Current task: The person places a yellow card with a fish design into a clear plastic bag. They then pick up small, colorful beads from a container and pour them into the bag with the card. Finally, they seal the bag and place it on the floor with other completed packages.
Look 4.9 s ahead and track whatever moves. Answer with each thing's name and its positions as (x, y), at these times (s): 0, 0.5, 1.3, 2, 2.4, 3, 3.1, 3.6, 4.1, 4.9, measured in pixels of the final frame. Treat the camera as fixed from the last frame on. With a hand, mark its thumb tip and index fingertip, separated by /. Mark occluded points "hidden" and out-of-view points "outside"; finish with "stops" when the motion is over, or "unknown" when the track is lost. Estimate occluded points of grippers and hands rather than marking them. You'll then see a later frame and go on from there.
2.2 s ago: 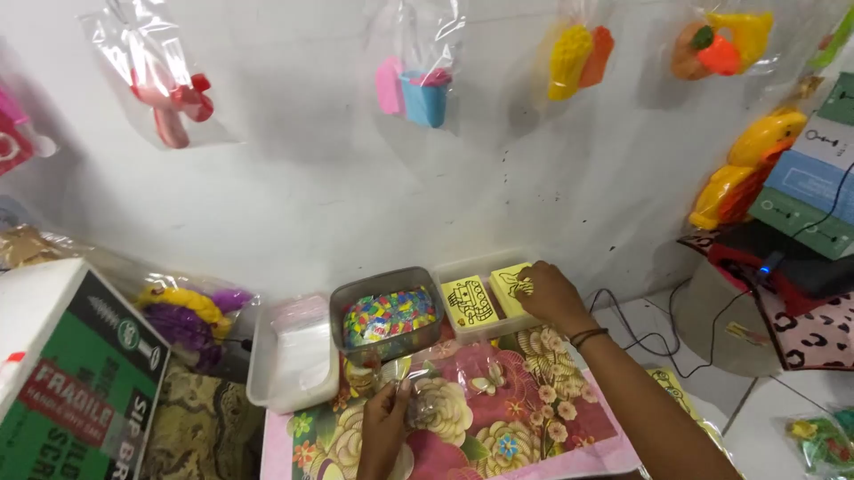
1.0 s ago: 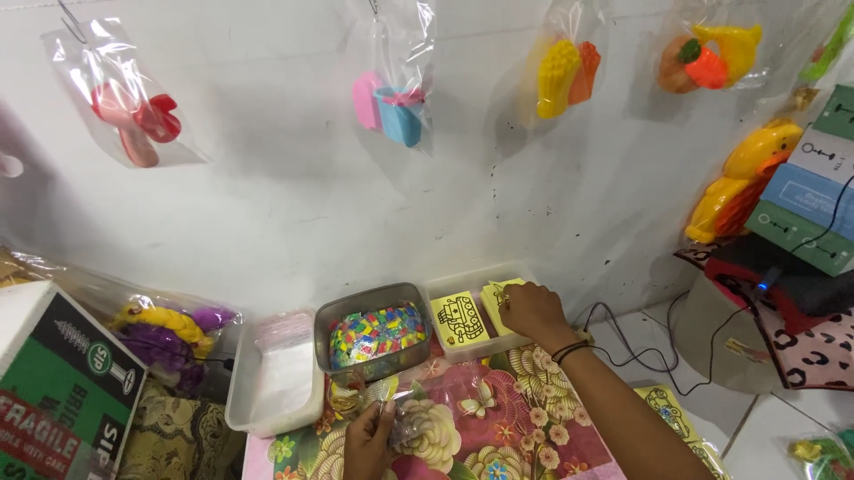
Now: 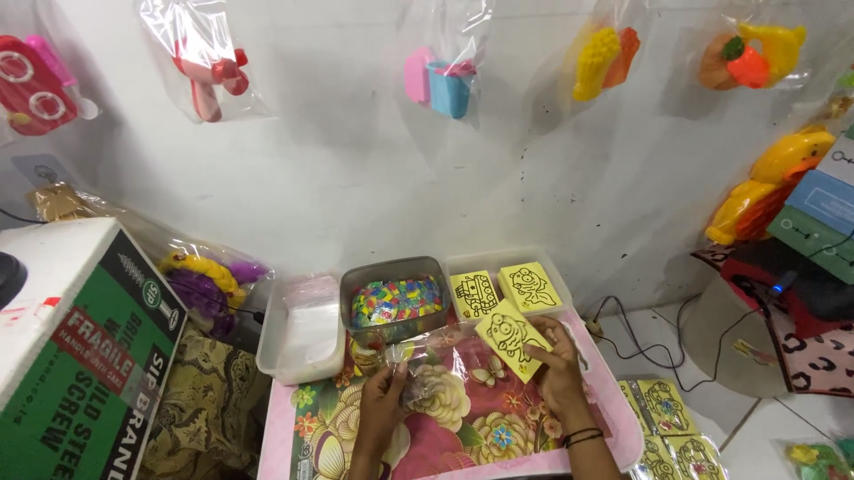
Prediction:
yellow card with fish design: (514, 339) (505, 355) (498, 366) (474, 365) (454, 364) (444, 372) (443, 373) (439, 372) (438, 371) (431, 374)
clear plastic bag: (435, 363) (433, 361) (454, 371) (458, 369) (453, 364) (449, 369) stops
left hand: (404, 365)/(410, 385) (407, 363)/(412, 388) (425, 371)/(431, 384) (426, 372)/(435, 376) (417, 366)/(427, 370) (416, 367)/(419, 378) (415, 366)/(420, 375) (413, 365)/(419, 373) (416, 366)/(418, 365) (413, 367)/(418, 357)
right hand: (522, 348)/(533, 322) (516, 356)/(533, 320) (497, 363)/(506, 335) (498, 356)/(501, 351) (482, 357)/(481, 342) (480, 366)/(480, 355) (480, 368)/(478, 357) (475, 370)/(471, 358) stops

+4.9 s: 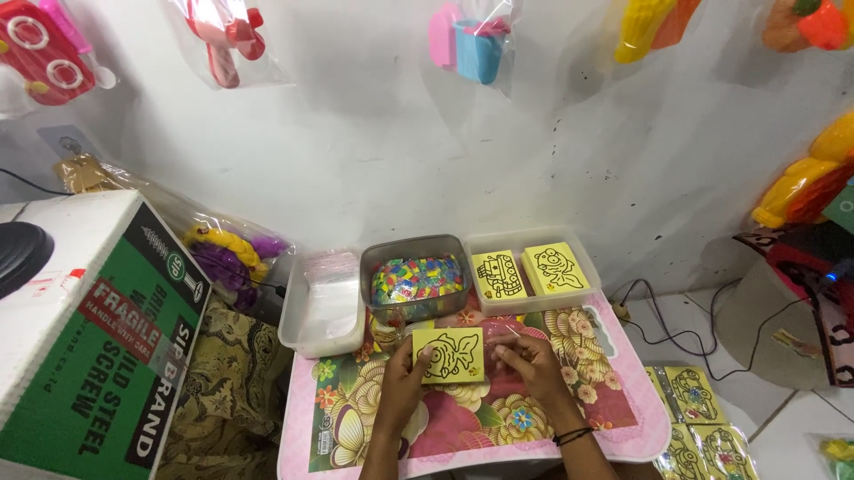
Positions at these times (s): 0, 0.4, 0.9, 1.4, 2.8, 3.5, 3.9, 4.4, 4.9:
yellow card with fish design: (448, 355) (449, 357) (448, 357) (447, 356) (453, 365) (449, 361) (450, 358) (448, 360) (435, 376)
clear plastic bag: (462, 352) (463, 354) (462, 355) (460, 354) (464, 362) (461, 357) (463, 354) (460, 358) (445, 372)
left hand: (430, 347)/(436, 337) (432, 349)/(436, 339) (432, 348)/(437, 339) (429, 348)/(435, 335) (439, 354)/(441, 345) (434, 350)/(437, 349) (436, 351)/(439, 346) (433, 353)/(437, 347) (419, 368)/(425, 364)
right hand: (498, 352)/(490, 343) (502, 350)/(494, 333) (519, 333)/(506, 338) (509, 340)/(490, 340) (502, 346)/(489, 335) (503, 344)/(494, 357) (510, 335)/(501, 352) (533, 322)/(520, 342) (518, 306)/(513, 322)

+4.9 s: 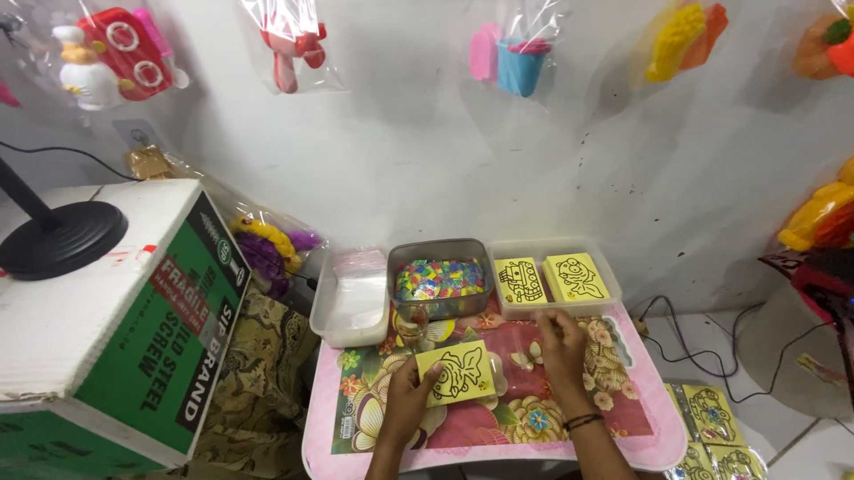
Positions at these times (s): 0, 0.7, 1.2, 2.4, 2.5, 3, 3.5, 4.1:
small packet of colorful beads: hidden hidden hidden hidden (408, 273) (411, 272) (505, 294) (524, 360)
right hand: (538, 312)/(532, 327) (402, 283)/(412, 295) (391, 301)/(410, 297) (396, 290)/(417, 304) (395, 289)/(420, 309) (407, 269)/(428, 289) (499, 296)/(507, 274) (522, 365)/(517, 349)

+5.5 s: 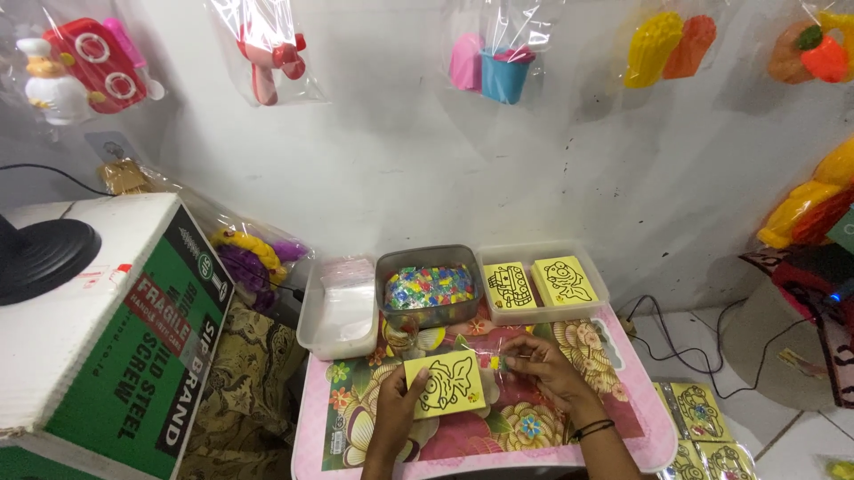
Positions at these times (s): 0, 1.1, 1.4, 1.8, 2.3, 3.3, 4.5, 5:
yellow card with fish design: (444, 384) (447, 385) (449, 386) (451, 390) (449, 394) (457, 394) stops
small packet of colorful beads: (496, 360) (480, 364) (477, 367) (468, 370) (462, 377) (459, 380) (453, 371) (450, 371)
left hand: (428, 370)/(433, 371) (432, 371)/(436, 372) (434, 374)/(438, 372) (437, 378)/(441, 371) (444, 380)/(445, 380) (451, 384)/(449, 386) (445, 381)/(443, 396) (445, 381)/(447, 391)
right hand: (505, 363)/(502, 352) (483, 367)/(484, 350) (476, 369)/(476, 356) (465, 372)/(474, 368) (459, 376)/(477, 377) (473, 383)/(471, 368) (459, 376)/(467, 373) (461, 370)/(468, 374)

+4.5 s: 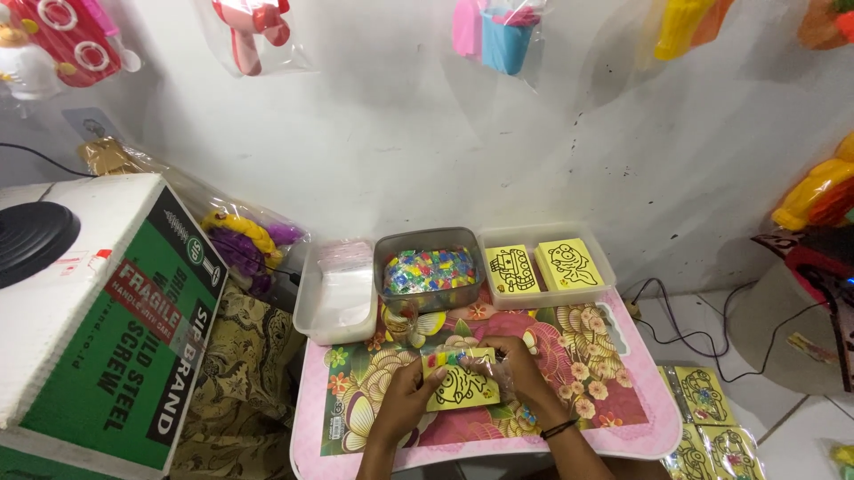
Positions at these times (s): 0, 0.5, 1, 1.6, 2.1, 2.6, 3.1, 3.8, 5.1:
yellow card with fish design: (460, 379) (461, 379) (460, 379) (459, 380) (458, 382) (459, 383) (452, 371) (444, 361) (441, 365)
clear plastic bag: (468, 377) (469, 376) (468, 378) (468, 379) (468, 380) (469, 380) (464, 368) (456, 357) (454, 361)
small packet of colorful beads: (454, 357) (451, 357) (449, 358) (446, 358) (446, 360) (447, 362) (436, 352) (426, 345) (425, 344)
left hand: (445, 368)/(443, 383) (445, 368)/(448, 378) (444, 367)/(429, 387) (443, 365)/(445, 378) (443, 368)/(441, 382) (444, 369)/(435, 387) (434, 362)/(442, 361) (425, 356)/(430, 360) (424, 354)/(423, 367)
right hand: (460, 363)/(468, 359) (461, 357)/(469, 360) (459, 359)/(468, 358) (467, 351)/(475, 362) (468, 353)/(472, 362) (464, 355)/(472, 364) (497, 336)/(489, 342) (505, 335)/(481, 345) (498, 341)/(477, 349)

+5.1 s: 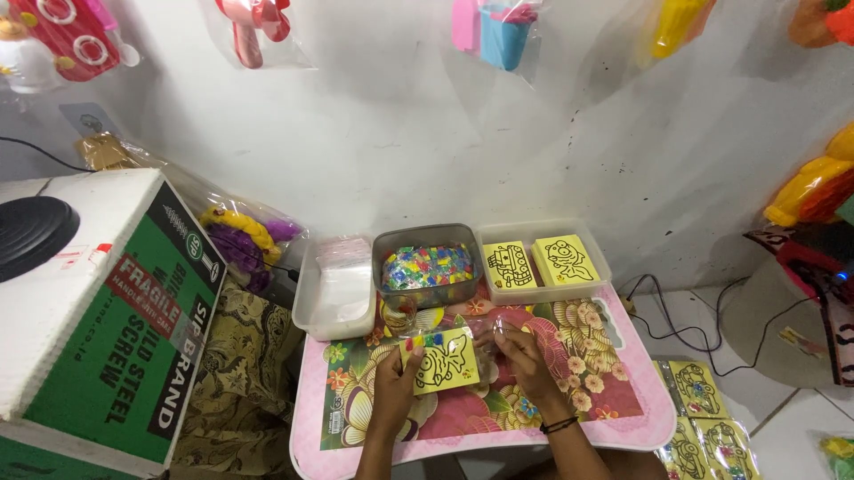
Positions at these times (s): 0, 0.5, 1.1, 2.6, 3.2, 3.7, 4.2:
left hand: (423, 349)/(423, 363) (425, 351)/(415, 372) (425, 351)/(422, 369) (424, 349)/(429, 360) (421, 346)/(424, 360) (423, 345)/(431, 352) (423, 344)/(433, 348)
right hand: (497, 337)/(476, 345) (496, 337)/(478, 348) (494, 338)/(479, 348) (506, 325)/(496, 338) (538, 317)/(528, 336) (427, 339)/(401, 312) (426, 312)/(400, 308)

